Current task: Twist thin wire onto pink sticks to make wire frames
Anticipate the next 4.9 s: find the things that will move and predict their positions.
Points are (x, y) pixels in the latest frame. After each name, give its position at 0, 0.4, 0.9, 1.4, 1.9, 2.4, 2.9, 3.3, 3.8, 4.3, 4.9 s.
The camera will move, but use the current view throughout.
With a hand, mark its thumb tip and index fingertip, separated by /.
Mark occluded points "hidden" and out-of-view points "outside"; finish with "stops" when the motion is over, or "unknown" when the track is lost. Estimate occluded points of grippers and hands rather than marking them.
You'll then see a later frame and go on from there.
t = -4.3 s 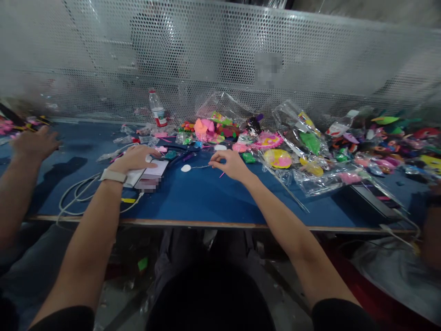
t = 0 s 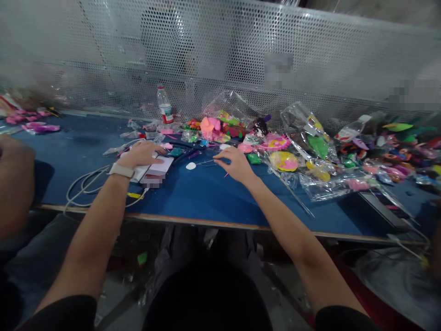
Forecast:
left hand: (165, 161)/(165, 155) (164, 163)/(165, 155) (164, 162)/(165, 155) (161, 162)/(165, 155) (163, 158)/(165, 155) (167, 161)/(166, 156) (167, 169)/(167, 155) (163, 153)/(164, 157) (164, 152)/(163, 156) (162, 153)/(161, 160) (155, 156)/(157, 166)

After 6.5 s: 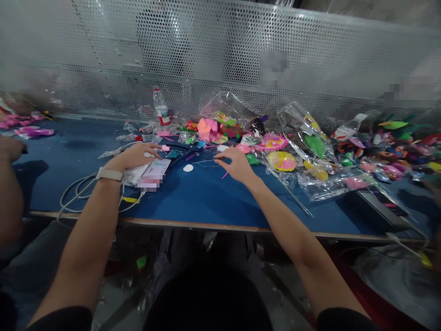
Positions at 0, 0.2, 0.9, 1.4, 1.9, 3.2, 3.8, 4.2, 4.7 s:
left hand: (158, 158)/(160, 162) (157, 157)/(159, 162) (154, 161)/(156, 166) (156, 161)/(158, 165) (158, 159)/(158, 165) (157, 164)/(154, 171) (152, 167)/(153, 174) (156, 167)/(157, 171) (165, 163)/(166, 146)

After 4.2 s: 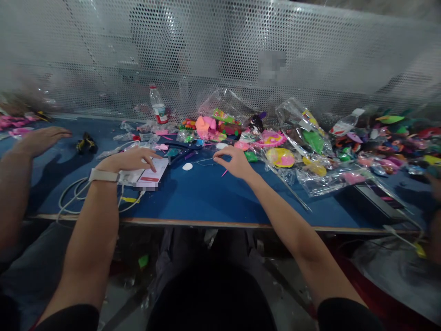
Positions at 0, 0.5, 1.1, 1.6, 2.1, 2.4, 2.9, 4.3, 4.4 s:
leaf-shaped wire frame: (211, 161) (211, 161) (212, 161) (213, 160) (215, 155) (218, 158) (219, 157) (220, 154) (219, 153)
left hand: (155, 166)/(156, 170) (164, 162)/(165, 144) (169, 167)/(167, 145) (167, 166)/(167, 147) (209, 152)/(209, 141) (220, 149)/(220, 151) (220, 152)/(219, 155) stops
right hand: (214, 158)/(213, 160) (214, 157)/(213, 160) (214, 157)/(213, 159) (215, 156)/(214, 159) (219, 150)/(218, 153) (222, 147)/(222, 151) (221, 150)/(222, 156) (219, 149)/(222, 155) (221, 148)/(220, 150)

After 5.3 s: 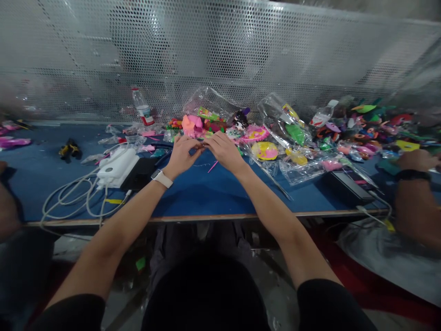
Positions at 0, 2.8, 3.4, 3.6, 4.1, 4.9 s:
leaf-shaped wire frame: (203, 156) (202, 170) (202, 179) stops
dark blue cutting pliers: (162, 145) (162, 145) (162, 145) (162, 145) (162, 145) (168, 152)
left hand: (202, 148)/(201, 151) (203, 160)/(198, 166) (198, 159)/(194, 164) (195, 157)/(191, 162) (175, 153)/(171, 150) (173, 152)/(170, 151)
right hand: (205, 146)/(199, 145) outside (264, 173)/(268, 176) (267, 175)/(271, 179) (263, 175)/(271, 182) (275, 195)/(274, 196)

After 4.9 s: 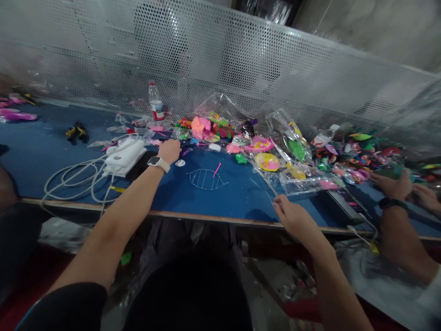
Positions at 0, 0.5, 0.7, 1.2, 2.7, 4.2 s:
dark blue cutting pliers: (184, 149) (195, 119) (203, 120) hidden (216, 117) (245, 128)
straight thin wire piece: (271, 190) (269, 184) (271, 184) (264, 177) (221, 123) (212, 144)
left hand: (181, 149)/(177, 148) (191, 129)/(186, 132) (197, 131)/(192, 137) unknown
right hand: (274, 205)/(273, 205) (274, 194)/(277, 195) (276, 192)/(280, 194) (268, 186)/(270, 187) (225, 140)/(217, 143) (215, 145)/(211, 144)

